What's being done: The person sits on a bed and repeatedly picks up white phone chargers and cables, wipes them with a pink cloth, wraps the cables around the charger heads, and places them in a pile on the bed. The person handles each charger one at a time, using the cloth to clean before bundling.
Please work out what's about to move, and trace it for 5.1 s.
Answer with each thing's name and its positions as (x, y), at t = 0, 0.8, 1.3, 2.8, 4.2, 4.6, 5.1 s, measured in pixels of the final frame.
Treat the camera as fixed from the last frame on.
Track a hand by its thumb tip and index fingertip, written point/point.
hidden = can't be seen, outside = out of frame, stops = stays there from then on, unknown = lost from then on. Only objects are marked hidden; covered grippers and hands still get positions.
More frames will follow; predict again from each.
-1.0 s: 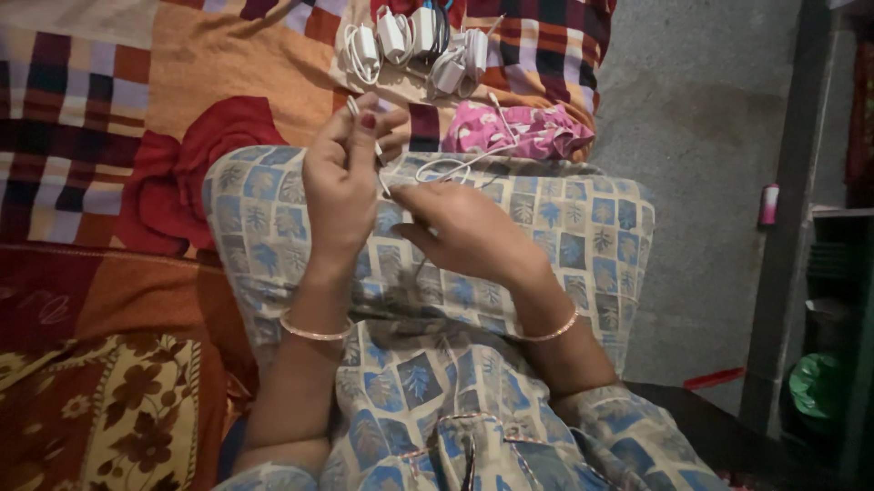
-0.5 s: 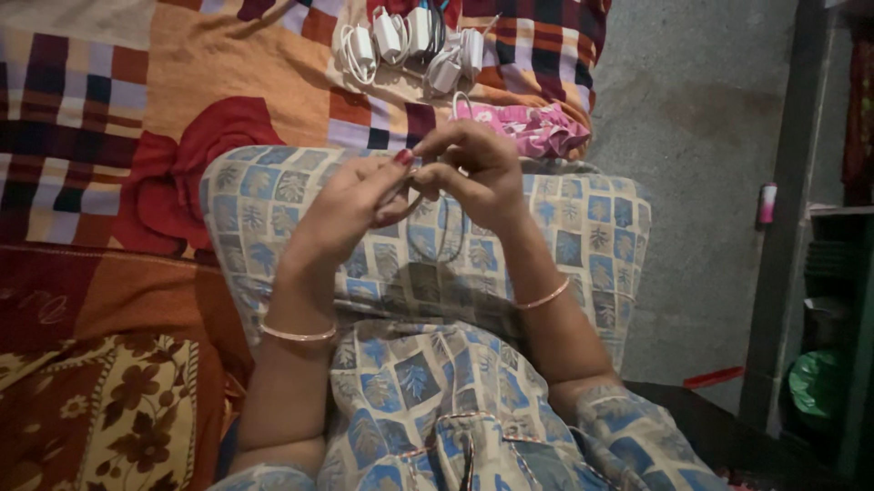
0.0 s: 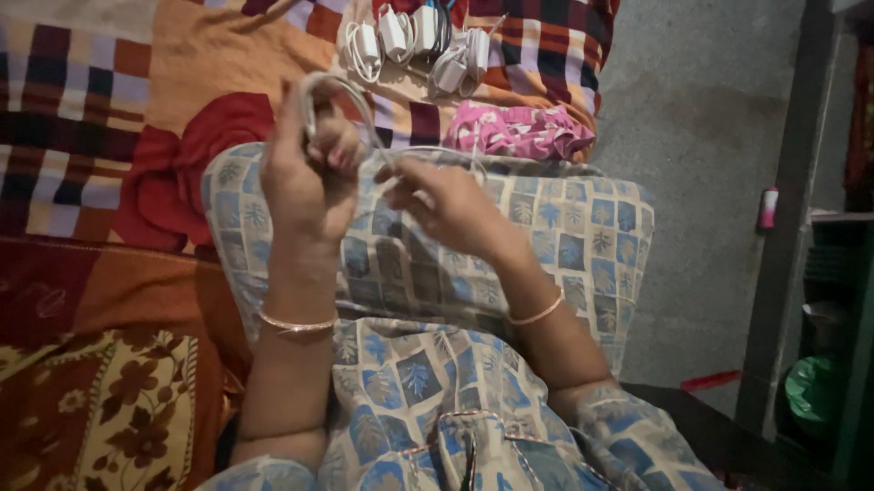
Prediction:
white charging cable: (341, 116) (335, 131) (396, 216) (383, 163) (421, 154) (416, 136) (410, 74)
left hand: (286, 81)/(334, 90) (293, 109)/(351, 125) (394, 167)/(408, 220) (343, 118)/(369, 155) (408, 149)/(412, 139) (403, 123)/(410, 115) (378, 94)/(379, 92)
right hand: (391, 193)/(382, 179) (376, 193)/(372, 181) (421, 191)/(426, 184) (427, 165)/(405, 161) (433, 157)/(447, 105) (430, 129)/(429, 107) (414, 69)/(422, 55)

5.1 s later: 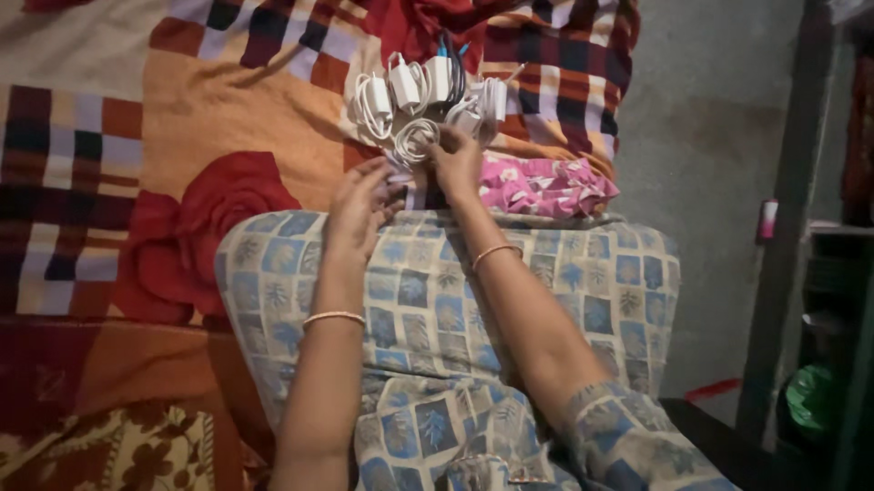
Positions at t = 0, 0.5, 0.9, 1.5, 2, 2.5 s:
white charging cable: (415, 140) (425, 146) (439, 168) (428, 185) (427, 154) (417, 144)
left hand: (385, 168)/(386, 162) (412, 150)/(412, 134) (412, 179)/(412, 165) (402, 185)/(397, 172) (406, 153)/(403, 140) (402, 138)/(395, 132)
right hand: (420, 136)/(427, 122) (436, 156)/(443, 127) (452, 177)/(454, 139) (433, 199)/(434, 155) (444, 148)/(444, 133) (432, 130)/(433, 121)

